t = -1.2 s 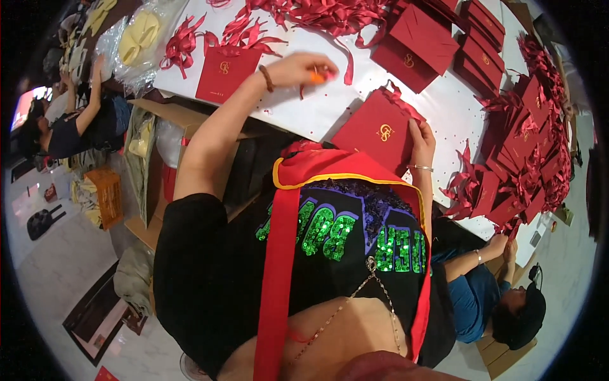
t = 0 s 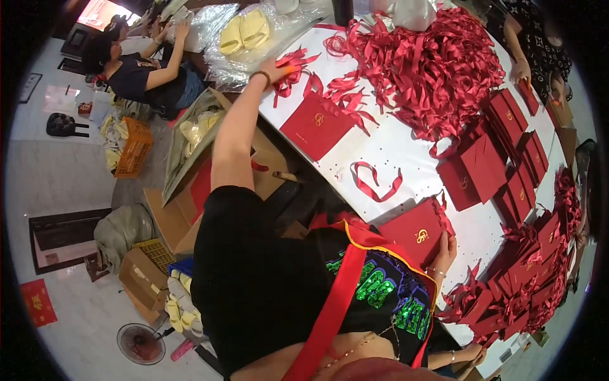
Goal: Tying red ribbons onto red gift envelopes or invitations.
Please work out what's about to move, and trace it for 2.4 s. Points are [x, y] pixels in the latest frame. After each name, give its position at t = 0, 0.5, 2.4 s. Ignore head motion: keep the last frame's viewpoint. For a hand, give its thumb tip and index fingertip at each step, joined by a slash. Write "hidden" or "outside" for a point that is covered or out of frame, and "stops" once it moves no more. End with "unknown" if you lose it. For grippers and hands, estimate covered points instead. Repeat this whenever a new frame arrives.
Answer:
left hand: [292, 68]/[277, 59] [275, 76]/[274, 70] [493, 14]/[496, 13]

